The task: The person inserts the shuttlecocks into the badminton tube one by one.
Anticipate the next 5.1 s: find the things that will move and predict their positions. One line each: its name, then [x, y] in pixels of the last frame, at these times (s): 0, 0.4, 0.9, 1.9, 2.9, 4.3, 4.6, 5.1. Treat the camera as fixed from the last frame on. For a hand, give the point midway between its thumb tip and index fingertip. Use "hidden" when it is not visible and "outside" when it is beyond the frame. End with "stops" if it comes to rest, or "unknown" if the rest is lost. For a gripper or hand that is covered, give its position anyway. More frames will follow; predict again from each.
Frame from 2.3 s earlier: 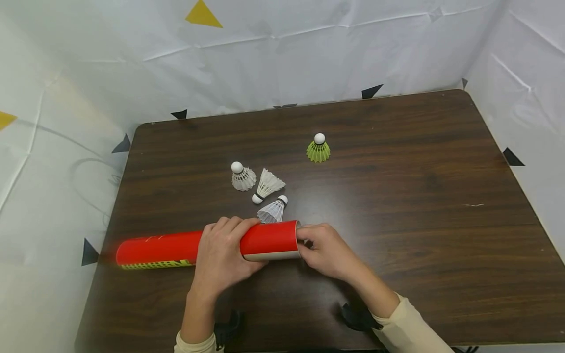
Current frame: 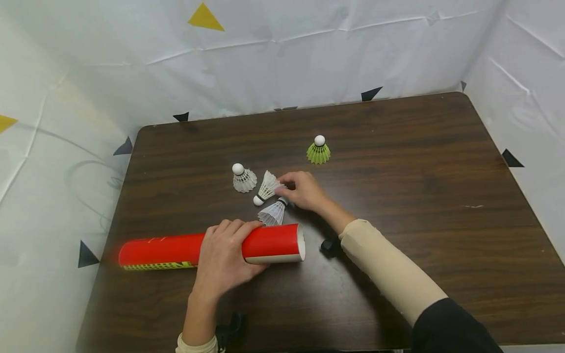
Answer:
white feather shuttlecock with black band: [267, 187] [275, 181] [299, 184] [325, 220] [304, 233] hidden hidden hidden
right hand: [279, 186] [287, 185] [311, 190] [336, 229] [307, 245] [302, 254] [302, 254] [299, 245]

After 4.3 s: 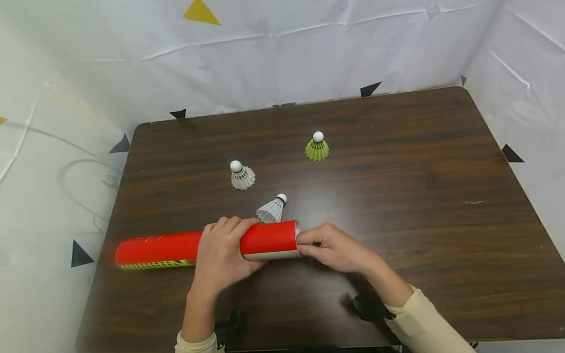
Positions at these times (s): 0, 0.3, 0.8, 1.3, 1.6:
right hand: [300, 252] [300, 252] [298, 243] [301, 197] [281, 182]

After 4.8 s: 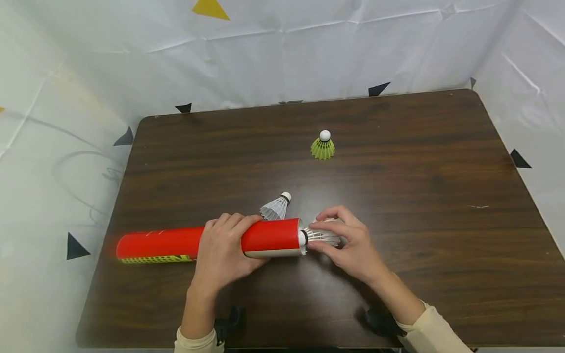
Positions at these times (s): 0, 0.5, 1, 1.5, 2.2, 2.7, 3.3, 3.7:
off-white feather shuttlecock: [320, 236] [314, 233] [309, 233] [306, 234] [301, 232] hidden hidden hidden
right hand: [311, 235] [314, 226] [309, 222] [305, 229] [297, 217] [290, 217] [305, 211] [292, 211]

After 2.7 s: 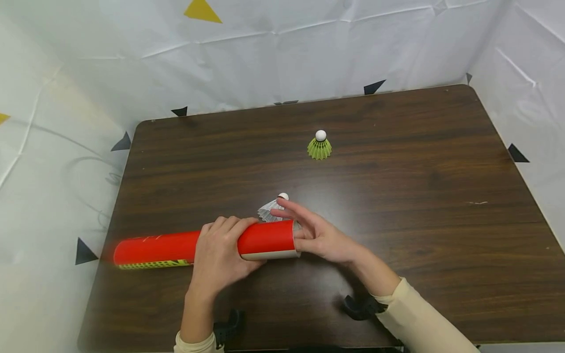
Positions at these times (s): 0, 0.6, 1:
right hand: [287, 218] [302, 211] [289, 211]

